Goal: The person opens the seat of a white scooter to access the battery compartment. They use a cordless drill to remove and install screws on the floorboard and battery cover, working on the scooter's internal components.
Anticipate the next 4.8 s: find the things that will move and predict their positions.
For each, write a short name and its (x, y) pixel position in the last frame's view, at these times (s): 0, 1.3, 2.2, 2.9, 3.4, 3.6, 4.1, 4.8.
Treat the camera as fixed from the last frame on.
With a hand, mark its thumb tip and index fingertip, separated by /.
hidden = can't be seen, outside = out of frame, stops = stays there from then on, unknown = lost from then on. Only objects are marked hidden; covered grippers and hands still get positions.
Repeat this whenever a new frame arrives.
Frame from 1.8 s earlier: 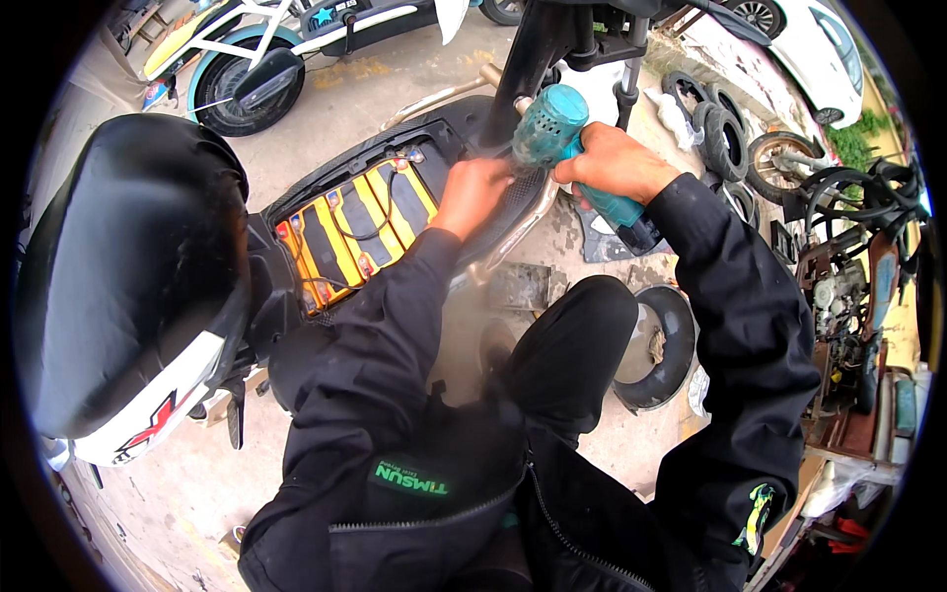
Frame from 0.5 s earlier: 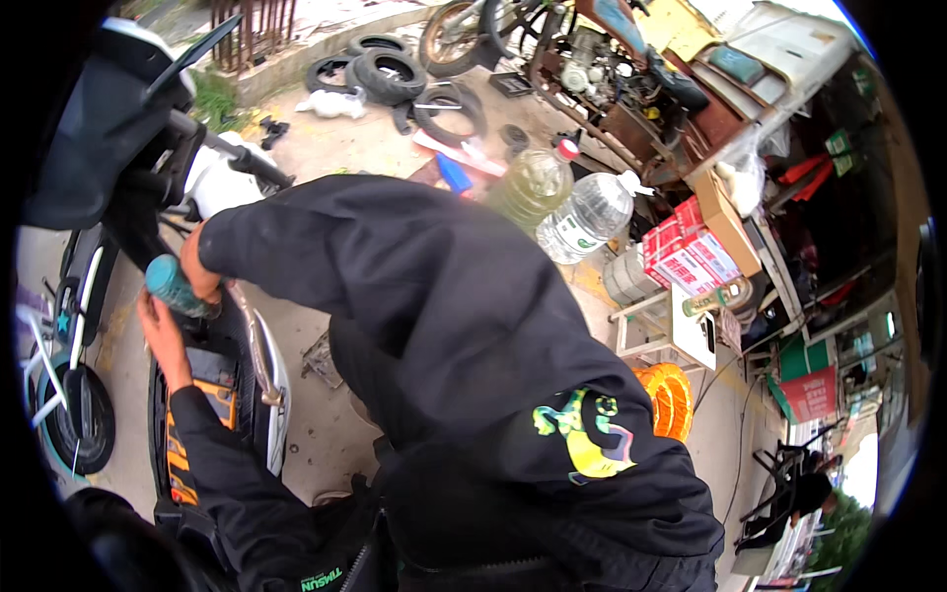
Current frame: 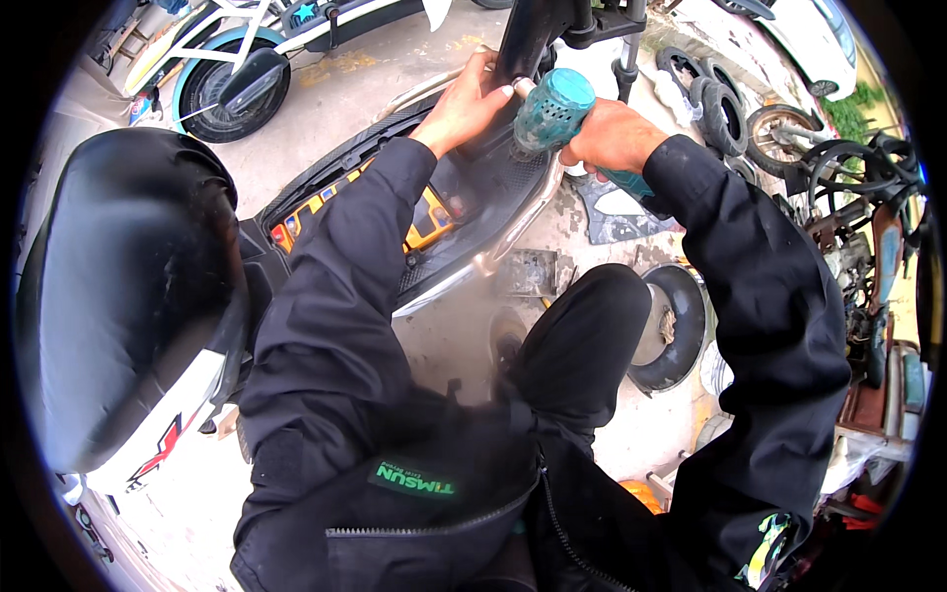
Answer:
teal cordless drill: (556, 115) (561, 110) (582, 116) (553, 106) (573, 118) stops
left hand: (507, 93)/(492, 55) (510, 95)/(504, 56) (510, 103)/(504, 57) (496, 164)/(504, 143) (495, 167)/(507, 147) (495, 165)/(505, 148) (480, 154)/(460, 136) (480, 156)/(465, 113)
right hand: (569, 156)/(573, 150) (578, 143)/(577, 124) (587, 155)/(583, 137) (576, 129)/(573, 105) (585, 149)/(574, 127) (580, 145)/(574, 125) (582, 146)/(580, 131) (579, 145)/(574, 127)

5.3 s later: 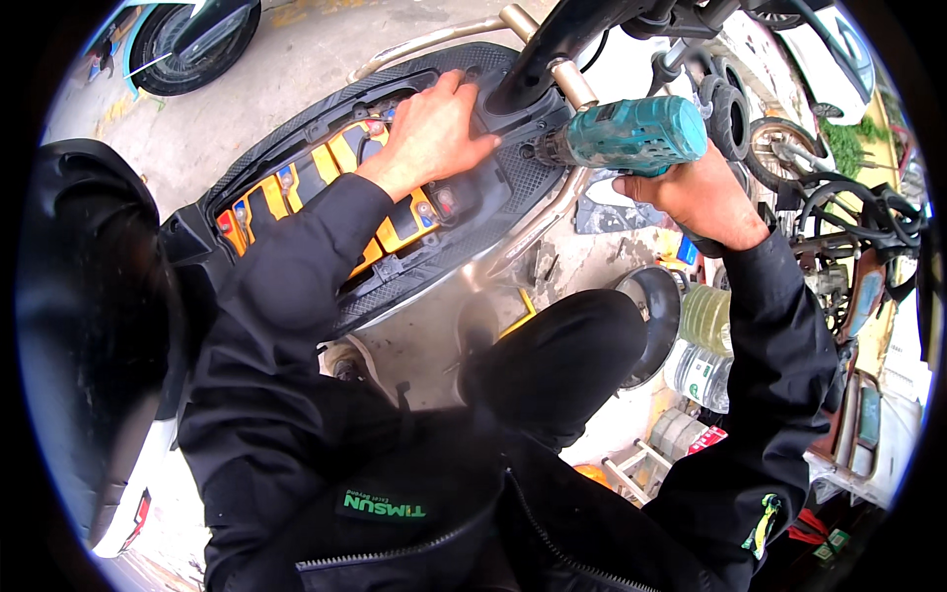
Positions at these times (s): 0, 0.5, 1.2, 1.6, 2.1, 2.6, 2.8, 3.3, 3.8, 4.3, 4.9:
teal cordless drill: (630, 136) (626, 136) (730, 214) (572, 369) (661, 326) (659, 180) (630, 142) (612, 117) (604, 111) (597, 108) (665, 210)
left hand: (492, 140)/(474, 91) (501, 146)/(505, 110) (504, 160)/(515, 152) (504, 162)/(520, 152) (499, 163)/(513, 145) (506, 164)/(532, 136) (505, 162)/(529, 133) (507, 161)/(517, 137) (509, 160)/(521, 138) (513, 135)/(526, 99) (635, 138)/(625, 70)
right hand: (625, 185)/(624, 151) (619, 185)/(618, 152) (692, 248)/(697, 221) (554, 375)/(559, 365) (636, 345)/(643, 324) (635, 228)/(635, 189) (613, 194)/(619, 174) (599, 171)/(614, 168) (603, 171)/(617, 164) (603, 162)/(616, 152) (605, 183)/(620, 172)

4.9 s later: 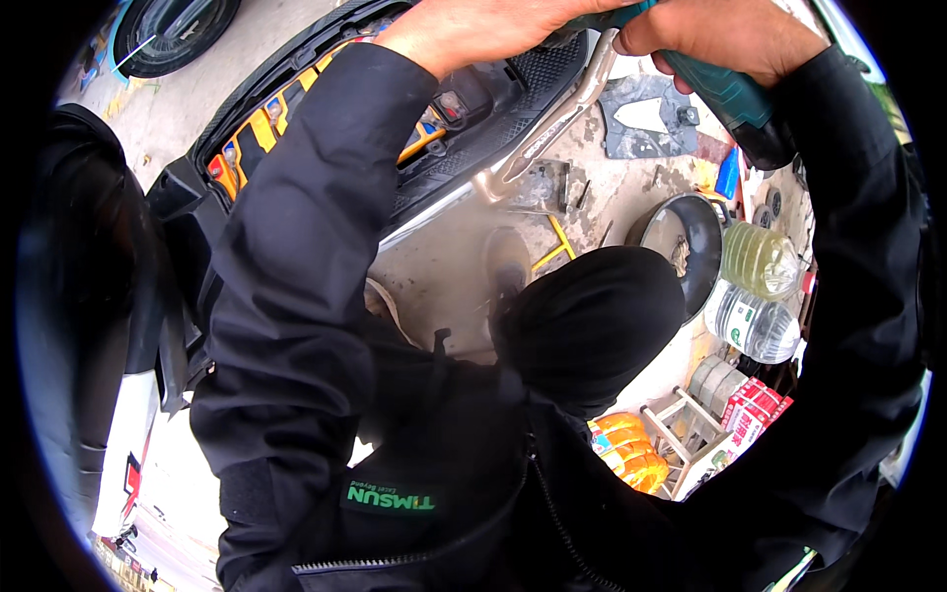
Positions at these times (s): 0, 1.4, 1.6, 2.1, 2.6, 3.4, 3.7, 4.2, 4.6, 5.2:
teal cordless drill: (710, 81) (719, 103) (713, 98) (861, 154) (777, 216) (802, 296) (787, 332) (787, 308) (786, 286) (717, 258)
left hand: outside outside outside (524, 80)/(489, 63) (547, 98)/(521, 53) (536, 73)/(540, 37) (566, 78)/(565, 44) (523, 182)/(521, 170) (528, 183)/(525, 173) (571, 99)/(589, 102)
right hand: (633, 47)/(649, 44) (631, 50)/(645, 51) (632, 44)/(654, 50) (811, 145)/(798, 108) (749, 215)/(740, 177) (808, 278)/(789, 239) (795, 324)/(784, 286) (791, 317)/(774, 282) (784, 292)/(761, 252) (674, 299)/(662, 247)

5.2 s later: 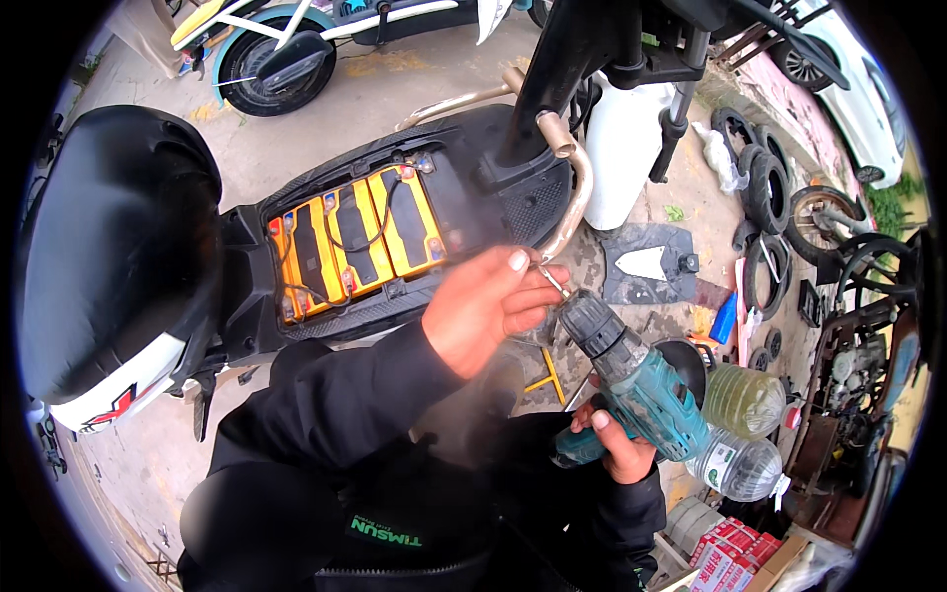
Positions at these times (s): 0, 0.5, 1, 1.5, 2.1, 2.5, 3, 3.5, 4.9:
teal cordless drill: (645, 388) (629, 373) (636, 353) (640, 290) (563, 123) (546, 131) (547, 133) (625, 218) (611, 222)
left hand: (517, 252)/(535, 254) (481, 232)/(504, 234) (497, 240)/(514, 238) (516, 206)/(522, 201) (529, 185)/(539, 169) (539, 197)/(547, 174) (542, 195)/(552, 172) (539, 90)/(534, 61) (518, 118)/(518, 72)
right hand: (595, 419)/(598, 377) (570, 394)/(575, 362) (585, 385)/(589, 352) (603, 345)/(605, 309) (565, 185)/(591, 181) (550, 188)/(584, 173) (550, 187)/(581, 174) (548, 183)/(587, 177) (542, 191)/(581, 168)

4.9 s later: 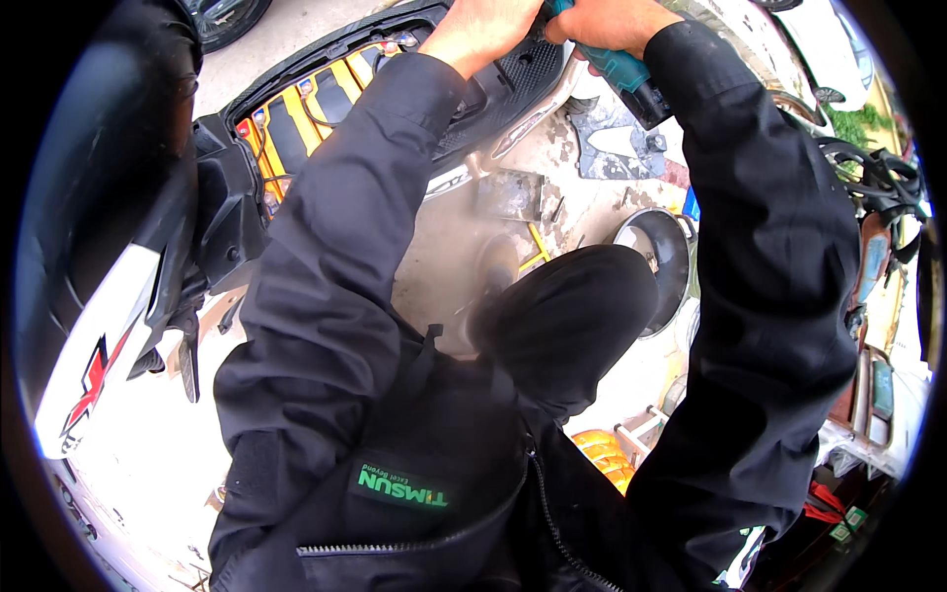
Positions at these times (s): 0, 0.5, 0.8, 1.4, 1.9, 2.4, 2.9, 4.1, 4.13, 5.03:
teal cordless drill: (618, 68) (817, 208) (726, 242) (660, 205) (642, 185) (623, 171) (620, 193) (611, 93) (613, 95) (625, 82)
small metal screw: hidden hidden hidden hidden (568, 181) (578, 99) (569, 101) (541, 50) (543, 53) hidden
left hand: outside (711, 63)/(700, 50) (557, 188)/(554, 178) (502, 196)/(494, 191) (562, 172)/(561, 169) (576, 92)/(571, 92) (567, 101)/(568, 101) outside outside outside
right hand: (554, 38)/(582, 25) (763, 199)/(766, 175) (698, 247)/(704, 232) (644, 205)/(635, 193) (635, 196)/(611, 184) (617, 188)/(597, 171) (605, 189)/(603, 175) (608, 108)/(590, 108) (609, 109)/(590, 108) (620, 100)/(603, 93)

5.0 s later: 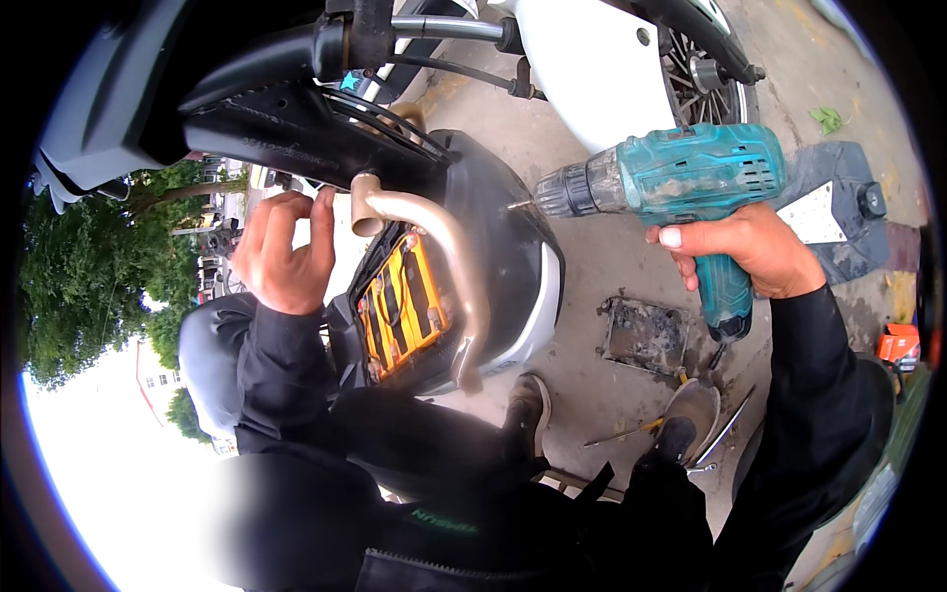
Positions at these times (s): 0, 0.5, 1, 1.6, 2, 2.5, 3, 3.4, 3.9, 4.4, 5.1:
teal cordless drill: (690, 175) (687, 178) (683, 173) (677, 169) (676, 170) (711, 185) (817, 429) hidden hidden hidden hidden
left hand: (326, 198)/(307, 201) (391, 134)/(415, 104) (408, 142)/(420, 126) (460, 110)/(442, 105) (481, 96)/(446, 98) (487, 85)/(456, 92) (221, 347)/(226, 370) (576, 469)/(582, 465) (606, 469)/(613, 465) (588, 501)/(598, 498) (605, 390)/(606, 381)
right hand: (666, 239)/(655, 218) (660, 241)/(654, 221) (657, 235)/(651, 226) (655, 235)/(649, 217) (655, 236)/(650, 220) (690, 244)/(679, 207) (767, 466)/(778, 388) unknown

